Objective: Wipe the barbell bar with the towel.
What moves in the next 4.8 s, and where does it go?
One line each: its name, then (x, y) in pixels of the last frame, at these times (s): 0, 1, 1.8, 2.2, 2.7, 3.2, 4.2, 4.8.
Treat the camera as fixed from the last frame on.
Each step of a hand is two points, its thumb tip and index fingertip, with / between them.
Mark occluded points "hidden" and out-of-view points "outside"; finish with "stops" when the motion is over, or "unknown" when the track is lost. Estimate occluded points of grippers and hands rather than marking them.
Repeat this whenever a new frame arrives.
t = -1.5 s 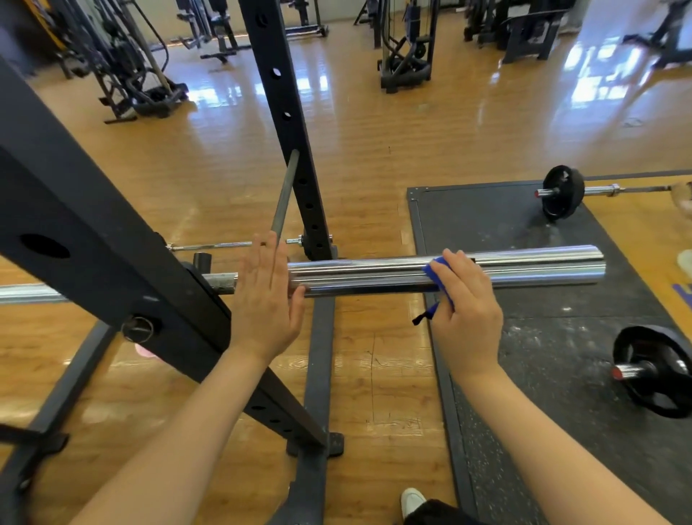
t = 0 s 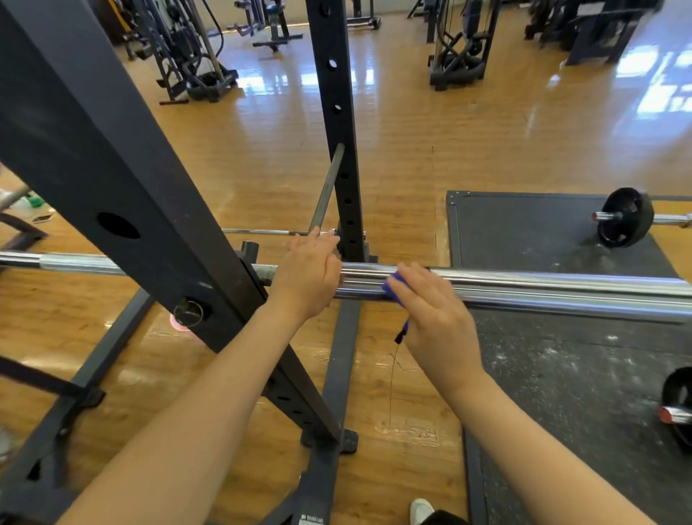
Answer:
blue towel: (396, 292) (355, 286) (413, 292) (344, 286) (344, 279) (344, 271) (353, 300) (344, 304)
left hand: (331, 253)/(337, 233) (330, 254)/(335, 240) (337, 260)/(331, 239) (331, 239)/(335, 227) (327, 235)/(337, 232) (328, 245)/(332, 227) (306, 268)/(308, 250) (308, 271)/(307, 252)
right hand: (410, 300)/(394, 278) (371, 301)/(352, 278) (422, 293)/(412, 268) (362, 302)/(340, 288) (350, 292)/(338, 273) (361, 290)/(347, 264) (362, 322)/(342, 304) (350, 296)/(335, 273)

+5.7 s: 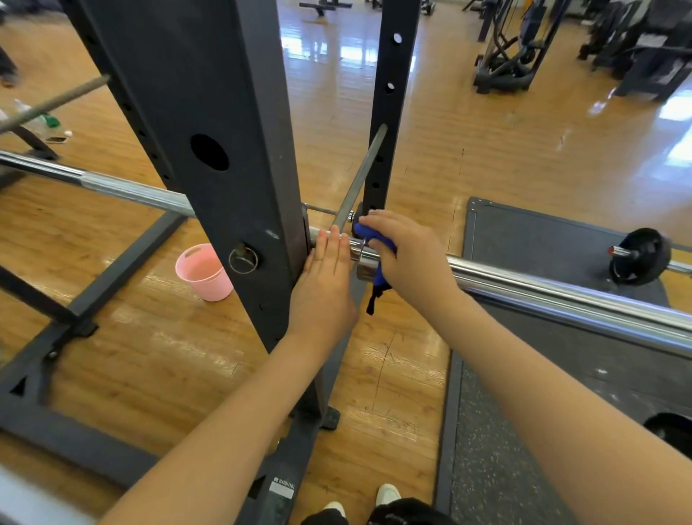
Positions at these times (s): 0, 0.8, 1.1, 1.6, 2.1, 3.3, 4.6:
blue towel: (374, 249) (380, 334) (385, 257) (402, 269) (441, 282) (383, 287) (385, 228)
left hand: (341, 277)/(338, 220) (339, 281)/(337, 227) (337, 279)/(339, 225) (342, 280)/(339, 223) (341, 286)/(339, 228) (340, 284)/(337, 230) (332, 278)/(324, 247)
right hand: (375, 243)/(362, 217) (393, 333)/(369, 308) (392, 248)/(386, 223) (411, 269)/(410, 235) (450, 282)/(451, 248) (397, 286)/(369, 283) (372, 221)/(341, 231)

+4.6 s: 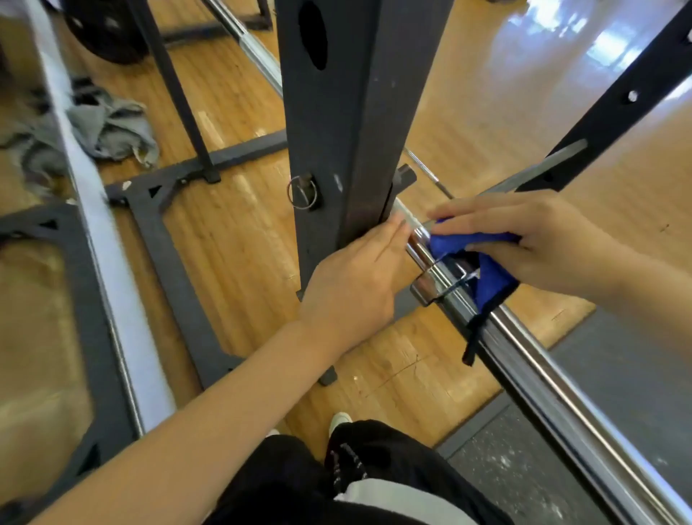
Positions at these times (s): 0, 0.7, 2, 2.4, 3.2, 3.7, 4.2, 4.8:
blue towel: (481, 260) (464, 279) (440, 325) (488, 316) (455, 291) (452, 295) (460, 304) (447, 300)
left hand: (382, 272)/(400, 234) (370, 267)/(388, 251) (371, 304)/(414, 241) (410, 290)/(466, 230) (431, 308)/(461, 222) (447, 288)/(465, 219) (441, 310)/(465, 223) (448, 306)/(470, 233)
right hand: (471, 241)/(425, 229) (473, 277)/(411, 248) (445, 349)/(453, 306) (508, 325)/(524, 275) (478, 296)/(480, 249) (475, 300)/(476, 248) (483, 308)/(479, 253) (452, 308)/(463, 254)

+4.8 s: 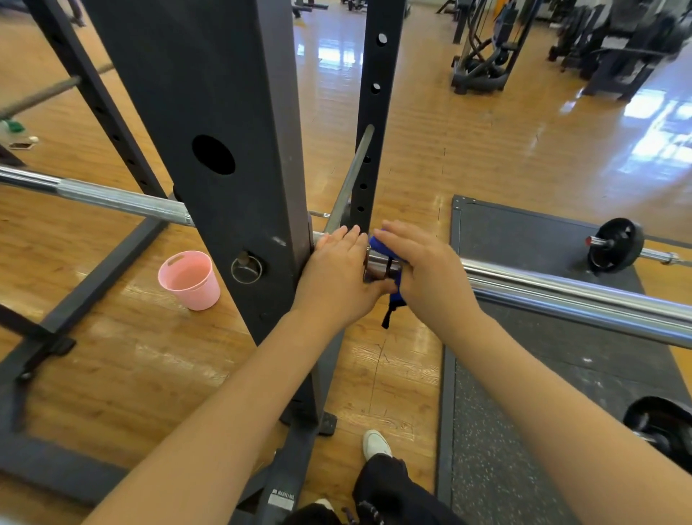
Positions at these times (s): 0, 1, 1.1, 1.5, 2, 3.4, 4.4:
left hand: (394, 272)/(370, 219) (391, 259)/(368, 215) (389, 276)/(369, 214) (370, 295)/(357, 240) (386, 256)/(360, 232) (361, 289)/(341, 224) (353, 290)/(343, 224)
right hand: (397, 271)/(378, 234) (399, 272)/(375, 246) (402, 293)/(378, 271) (398, 268)/(379, 239) (406, 278)/(380, 246) (402, 300)/(376, 265) (401, 276)/(387, 234)

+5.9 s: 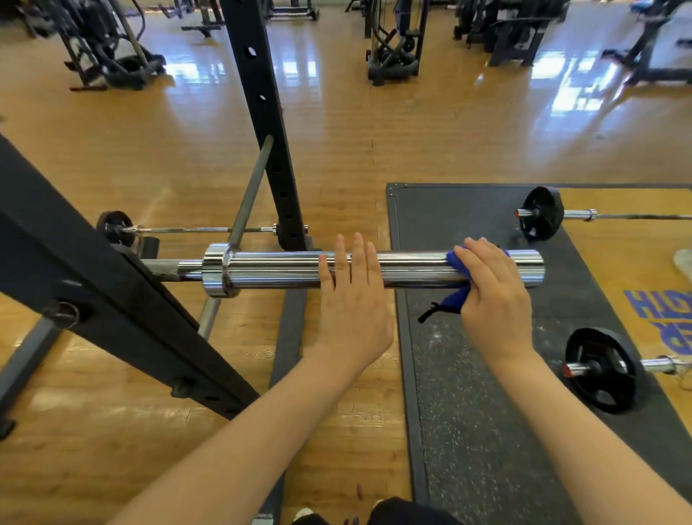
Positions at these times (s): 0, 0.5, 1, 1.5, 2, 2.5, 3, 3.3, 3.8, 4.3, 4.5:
blue towel: (457, 281) (412, 286) (231, 355) (104, 430) (70, 416) (29, 367) outside outside outside outside outside
left hand: (385, 294)/(365, 232) (344, 349)/(327, 281) (224, 378)/(181, 333) (95, 429)/(65, 411) (56, 441)/(22, 438) (15, 382)/outside outside outside outside outside outside
right hand: (478, 272)/(465, 246) (421, 289)/(406, 263) (259, 356)/(214, 327) (127, 411)/(85, 403) (90, 401)/(33, 386) (47, 360)/(2, 334) outside outside outside outside outside

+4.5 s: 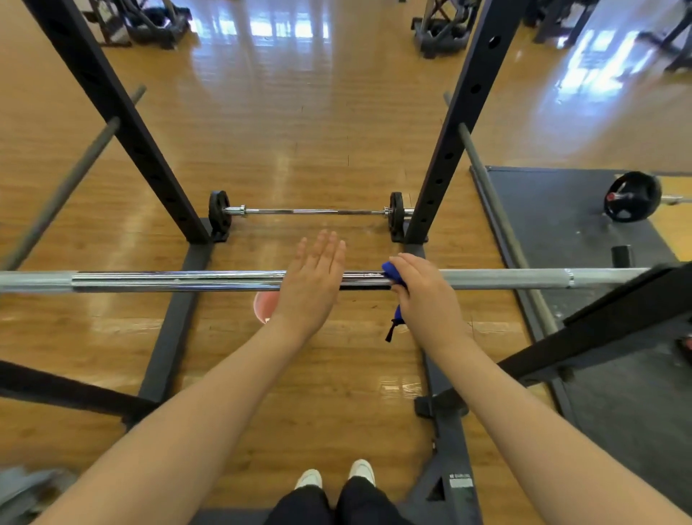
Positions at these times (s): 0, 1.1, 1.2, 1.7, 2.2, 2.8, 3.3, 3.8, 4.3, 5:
blue towel: (395, 285) (389, 284) (396, 297) (392, 288) (374, 285) (371, 286) (377, 290) (393, 277) (394, 291) (389, 289)
left hand: (318, 283)/(330, 246) (317, 290)/(328, 261) (322, 272)/(336, 255) (291, 300)/(301, 249) (210, 298)/(209, 248) (104, 297)/(112, 245) (79, 288)/(120, 251) (103, 271)/(112, 251) (94, 264)/(104, 235) (100, 271)/(108, 236)
right hand: (395, 287)/(392, 259) (400, 289)/(392, 261) (407, 306)/(400, 275) (401, 293)/(396, 264) (388, 280)/(381, 261) (385, 277)/(384, 265) (391, 284)/(383, 262) (394, 274)/(397, 252) (399, 286)/(401, 272) (393, 284)/(397, 270)

